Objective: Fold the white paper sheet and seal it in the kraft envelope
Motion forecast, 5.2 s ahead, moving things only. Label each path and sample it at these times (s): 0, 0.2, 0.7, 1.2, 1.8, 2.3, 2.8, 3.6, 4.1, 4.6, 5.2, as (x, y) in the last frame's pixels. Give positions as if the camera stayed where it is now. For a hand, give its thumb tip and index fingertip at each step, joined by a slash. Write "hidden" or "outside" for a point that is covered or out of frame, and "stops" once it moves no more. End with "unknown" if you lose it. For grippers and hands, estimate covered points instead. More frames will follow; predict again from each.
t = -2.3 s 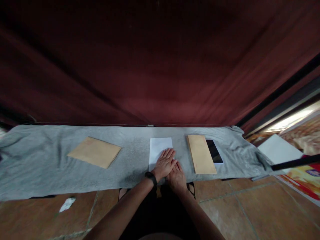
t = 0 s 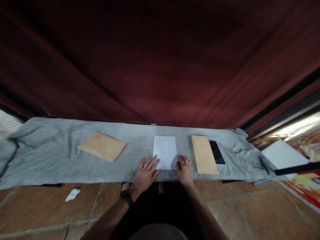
left hand: (158, 171)/(159, 159) (158, 171)/(160, 160) (157, 169)/(157, 158) (154, 151)/(156, 148) (157, 147)/(159, 147) (159, 146)/(157, 141) (161, 145)/(161, 136) (157, 156)/(156, 147) (158, 169)/(158, 159) (163, 166)/(164, 157) (161, 168)/(160, 156)
right hand: (179, 163)/(179, 157) (178, 160)/(178, 155) (179, 153)/(177, 153) (163, 165)/(159, 162) (163, 173)/(158, 166) (165, 169)/(161, 163) (167, 168)/(165, 159) (168, 168)/(166, 159) (175, 155)/(174, 153) (177, 160)/(177, 156) (171, 165)/(174, 155)

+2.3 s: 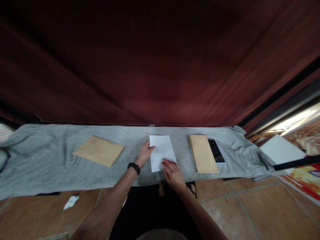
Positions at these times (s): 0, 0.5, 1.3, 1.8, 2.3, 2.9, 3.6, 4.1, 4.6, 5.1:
left hand: (158, 147)/(156, 143) (160, 146)/(159, 138) (156, 158)/(155, 149) (158, 171)/(157, 161) (163, 168)/(163, 158) (161, 170)/(159, 158) (161, 174)/(160, 162) (167, 155)/(167, 146) (153, 161)/(156, 153) (151, 171)/(158, 166)
right hand: (165, 170)/(161, 165) (167, 170)/(165, 161) (168, 170)/(166, 160) (174, 156)/(174, 154) (177, 161)/(176, 157) (171, 166)/(173, 156) (169, 169)/(170, 158) stops

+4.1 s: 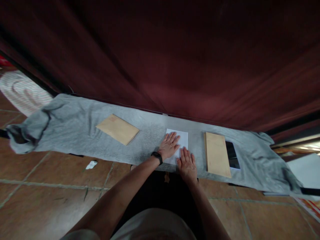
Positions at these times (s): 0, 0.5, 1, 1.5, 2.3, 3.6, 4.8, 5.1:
left hand: (178, 146)/(179, 137) (163, 149)/(168, 142) (160, 158)/(168, 155) (161, 158)/(167, 156) (178, 154)/(183, 149) (160, 160)/(164, 158) (158, 160)/(169, 158) (163, 161)/(166, 157)
right hand: (178, 160)/(181, 150) (178, 160)/(181, 150) (179, 159)/(181, 150) (180, 169)/(179, 157) (182, 171)/(177, 158) (183, 164)/(179, 160) (188, 165)/(180, 160) (185, 162)/(182, 162)

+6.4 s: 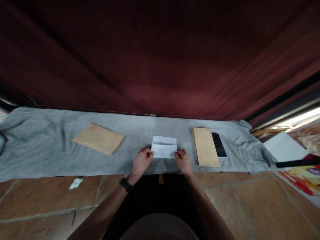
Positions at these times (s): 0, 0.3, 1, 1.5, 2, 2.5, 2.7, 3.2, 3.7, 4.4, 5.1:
left hand: (152, 152)/(152, 156) (152, 149)/(151, 152) (154, 143)/(151, 145) (153, 142)/(151, 144) (167, 147)/(167, 138) (161, 148)/(158, 138) (158, 148)/(158, 138) (156, 146)/(154, 137) (167, 151)/(168, 142) (156, 149)/(155, 140) unknown
right hand: (176, 153)/(175, 156) (176, 151)/(176, 154) (176, 145)/(179, 145) (163, 148)/(166, 140) (166, 150)/(166, 140) (174, 146)/(176, 139) (162, 145)/(164, 137) (169, 145)/(172, 137) (170, 146)/(173, 138) (159, 156)/(161, 146) (169, 156)/(174, 146)

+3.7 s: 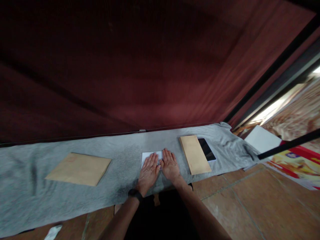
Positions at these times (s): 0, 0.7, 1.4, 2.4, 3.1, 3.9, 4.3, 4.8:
left hand: (159, 166)/(158, 156) (146, 168)/(145, 157) unknown
right hand: (161, 161)/(163, 151) (150, 174)/(152, 163) (162, 172)/(165, 160) unknown

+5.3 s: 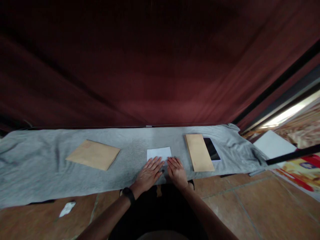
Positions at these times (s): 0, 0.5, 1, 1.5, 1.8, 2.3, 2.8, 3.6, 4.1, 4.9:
left hand: (162, 173)/(165, 163) (162, 176)/(166, 165) (161, 177)/(163, 166) (160, 171)/(159, 159) (167, 159)/(167, 150) (156, 162)/(155, 152) (158, 162)/(155, 152) (159, 163)/(155, 151) (173, 162)/(174, 154) (167, 165)/(169, 156)
right hand: (168, 167)/(165, 161) (166, 156)/(164, 148) (160, 163)/(159, 154) (168, 161)/(170, 152) (169, 161)/(170, 152) (160, 160)/(161, 151) (166, 158)/(168, 149) (172, 169)/(170, 162) (172, 172)/(170, 165) (174, 171)/(170, 165)

